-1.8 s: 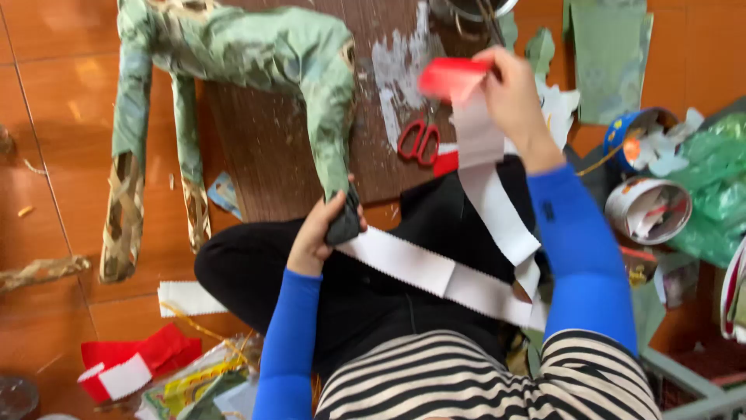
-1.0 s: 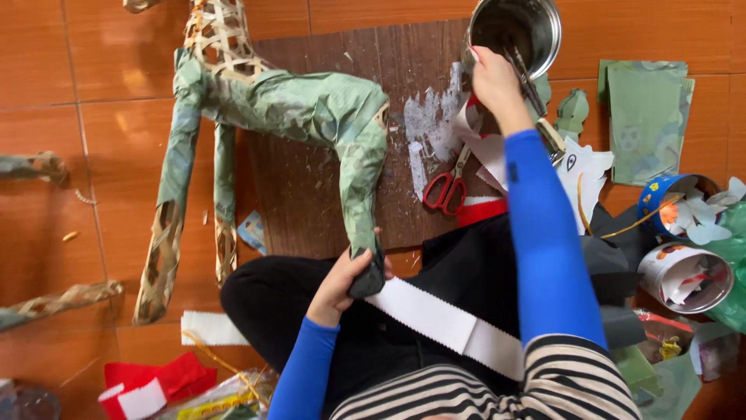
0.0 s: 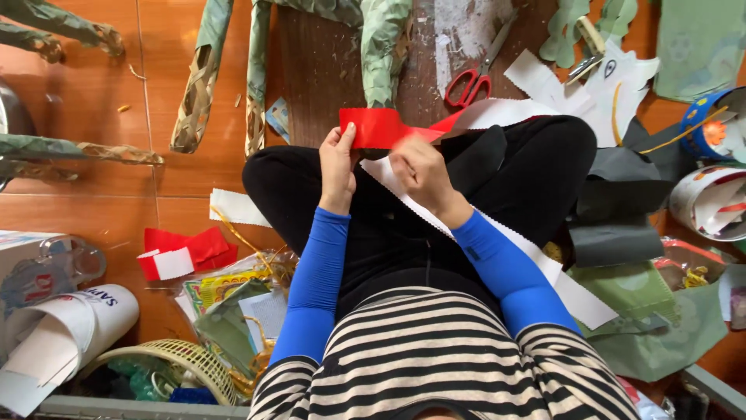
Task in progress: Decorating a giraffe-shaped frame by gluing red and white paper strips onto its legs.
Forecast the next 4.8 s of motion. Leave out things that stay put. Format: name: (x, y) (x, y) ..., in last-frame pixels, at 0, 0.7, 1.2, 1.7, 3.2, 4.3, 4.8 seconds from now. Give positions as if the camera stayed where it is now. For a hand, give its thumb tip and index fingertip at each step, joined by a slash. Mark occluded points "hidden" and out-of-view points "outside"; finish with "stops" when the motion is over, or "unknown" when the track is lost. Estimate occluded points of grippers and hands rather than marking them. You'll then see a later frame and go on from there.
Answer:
bamboo giraffe frame covered in green paper: (321, 9) (321, 9) (378, 53) (373, 22) (352, 8) (334, 12) (340, 5)
red paper strip with white back: (420, 131) (412, 119) (423, 120) (425, 116) (441, 89) (353, 105) (433, 101)
left hand: (351, 124)/(353, 129) (363, 131)/(344, 105) (405, 135)/(386, 130) (372, 113)/(380, 116) (407, 114)/(374, 94) (349, 104)/(299, 83) (400, 110)/(387, 88)
right hand: (386, 155)/(389, 167) (406, 128)/(404, 130) (415, 134)/(414, 153) (371, 108)/(376, 113) (402, 105)/(401, 120) (373, 111)/(379, 91) (418, 110)/(413, 113)

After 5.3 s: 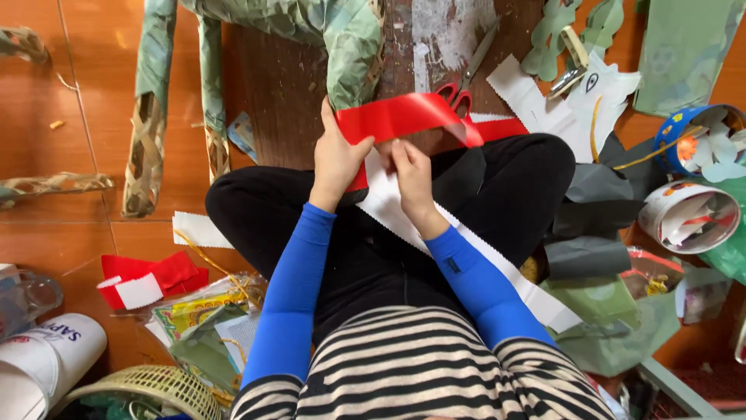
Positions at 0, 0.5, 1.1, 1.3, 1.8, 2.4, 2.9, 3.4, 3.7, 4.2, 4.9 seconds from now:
bamboo giraffe frame covered in green paper: (286, 16) (291, 16) (292, 1) outside outside outside outside (267, 14) stops
red paper strip with white back: (396, 118) (351, 145) (400, 104) (384, 113) (361, 145) (365, 135) (360, 113) (353, 156) (345, 148) (356, 164) (357, 163)
thin glue stick: hidden hidden hidden hidden hidden hidden outside outside (494, 5) (368, 132) (442, 123)
left hand: (375, 141)/(326, 98) (355, 135)/(298, 98) (370, 111)/(358, 95) (369, 125)/(370, 109) (377, 123)/(334, 84) (356, 69)/(323, 15) (359, 87)/(349, 37) (346, 68)/(349, 41) (316, 74)/(317, 51) (337, 120)/(324, 61) (340, 122)/(328, 55)
right hand: (394, 138)/(381, 155) (346, 115)/(352, 100) (387, 105)/(394, 101) (391, 116)/(407, 105) (350, 91)/(363, 80) (377, 43)/(358, 54) outside (510, 36)/(507, 24) (503, 46)/(487, 37) (410, 165)/(398, 151) (441, 110)/(431, 99)

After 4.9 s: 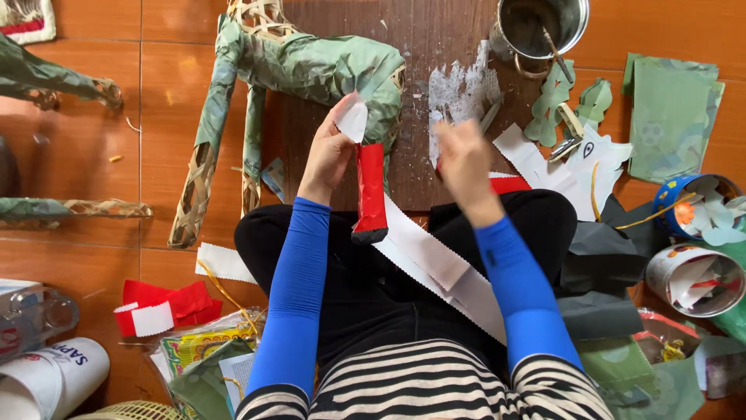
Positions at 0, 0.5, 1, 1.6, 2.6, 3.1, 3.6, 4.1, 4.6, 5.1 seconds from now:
bamboo giraffe frame covered in green paper: (305, 65) (305, 65) (305, 65) (317, 57) (319, 57) (318, 56) (312, 55) (337, 45) (355, 79) (355, 79)
red paper strip with white back: (369, 181) (366, 182) (371, 163) (372, 158) (373, 156) (376, 202) (369, 157) (359, 130) (470, 89) (470, 89)
left hand: (357, 145)/(349, 92) (331, 105)/(366, 97) (353, 129)/(341, 105) (383, 170)/(363, 140) (383, 166)/(357, 140) (384, 168)/(374, 148) (379, 169)/(364, 141) (180, 194)/(168, 181) (314, 187)/(318, 181) (351, 211)/(353, 206)
right hand: (442, 135)/(433, 127) (457, 92)/(456, 88) (389, 110)/(395, 119) (391, 105)/(399, 116) (393, 108)/(399, 115) (332, 111)/(336, 75) (418, 80)/(427, 69) (370, 202)/(364, 181) (530, 181)/(527, 181) (609, 244)/(624, 244)

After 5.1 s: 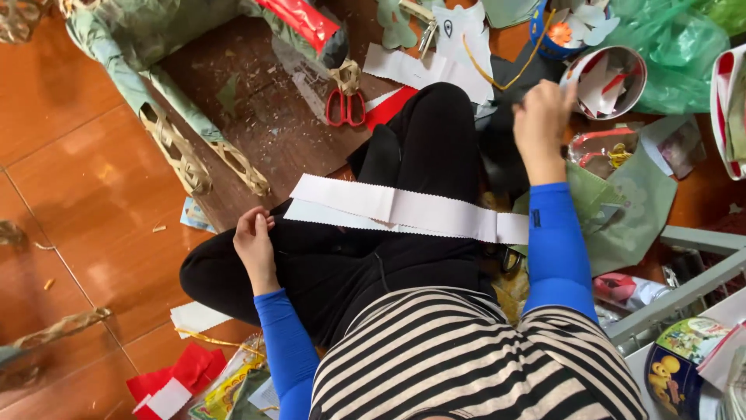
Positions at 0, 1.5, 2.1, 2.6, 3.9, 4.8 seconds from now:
bamboo giraffe frame covered in green paper: (157, 26) (157, 26) (157, 26) (157, 26) (99, 115) (144, 140)
black paper sheet: (507, 117) (438, 131) (338, 164) (257, 215) (188, 197) (246, 197)
left hand: (260, 215)/(261, 208) (414, 166)/(385, 141) (322, 204)/(311, 183) (238, 237)/(262, 217) (190, 187)/(169, 190) (220, 178)/(193, 174)
right hand: (513, 108)/(524, 100) (456, 167)/(458, 153) (432, 149)/(440, 133) (278, 205)/(263, 184) (186, 184)/(188, 175) (273, 233)/(265, 221)

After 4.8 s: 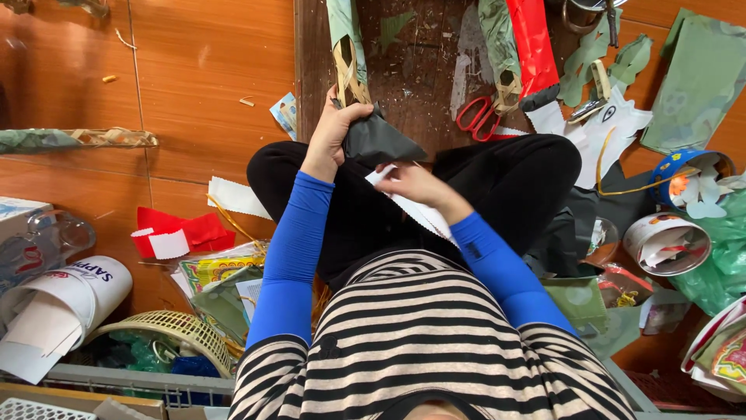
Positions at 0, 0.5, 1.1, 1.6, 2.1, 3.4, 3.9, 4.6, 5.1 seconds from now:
bamboo giraffe frame covered in green paper: (344, 29) (348, 20) (352, 26) (348, 32) outside outside outside (340, 5) (340, 5)
red paper strip with white back: (417, 210) (417, 210) (417, 210) (415, 185) (421, 158) (627, 21) (449, 123) (430, 104) (443, 98)
black paper sheet: (379, 140) (368, 126) (364, 133) (351, 129) (346, 133) (358, 134) (361, 140) (356, 136) (356, 136)
left hand: (372, 109)/(342, 82) (369, 93)/(351, 80) (374, 98)/(350, 79) (360, 99)/(359, 84) (362, 105)/(347, 93) (366, 96)/(360, 89) (312, 54)/(345, 58) (331, 104)/(332, 107) (335, 111)/(327, 106)
right hand: (379, 187)/(376, 171) (369, 118)/(378, 114) (368, 106)/(366, 103) (404, 174)/(423, 164) (421, 148)/(419, 135) outside (364, 126)/(347, 100) (389, 116)/(386, 138) (374, 115)/(378, 115)

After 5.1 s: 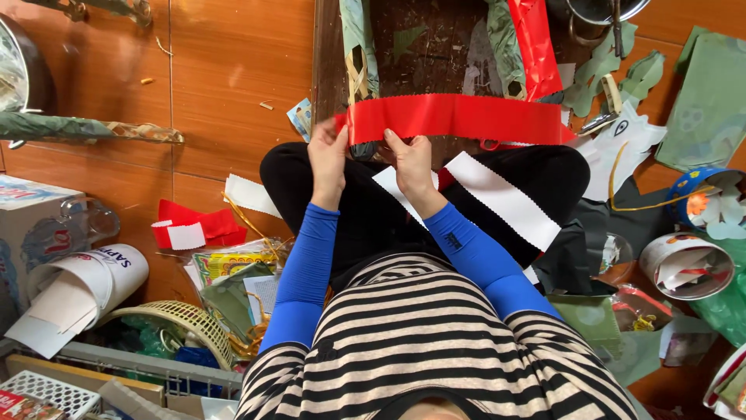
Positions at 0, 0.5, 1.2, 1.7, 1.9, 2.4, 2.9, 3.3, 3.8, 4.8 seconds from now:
bamboo giraffe frame covered in green paper: (356, 29) (351, 26) (353, 15) (358, 0) (352, 7) (348, 16) outside (355, 6) outside outside
red paper strip with white back: (449, 118) (450, 116) (434, 121) (368, 127) (290, 92) (386, 93) (411, 86) (417, 84) (339, 101) (392, 94)
black paper sheet: (364, 149) (369, 150) (373, 151) (360, 165) stops
left hand: (346, 125)/(339, 119) (380, 122)/(353, 109) (358, 108)/(358, 104) (338, 115)/(294, 98) (298, 45)/(270, 24) (382, 104)/(343, 89) (378, 119)/(349, 96) (384, 115)/(354, 92) (319, 92)/(296, 79) (375, 114)/(344, 94)
right hand: (383, 131)/(386, 130) (381, 131)/(383, 133) (347, 101)/(354, 100) (353, 107)/(357, 95) (349, 128)/(374, 75) (378, 105)/(383, 122) (389, 112)/(380, 131) (348, 93)/(353, 94) (351, 102)/(360, 85) (447, 89)/(438, 103)

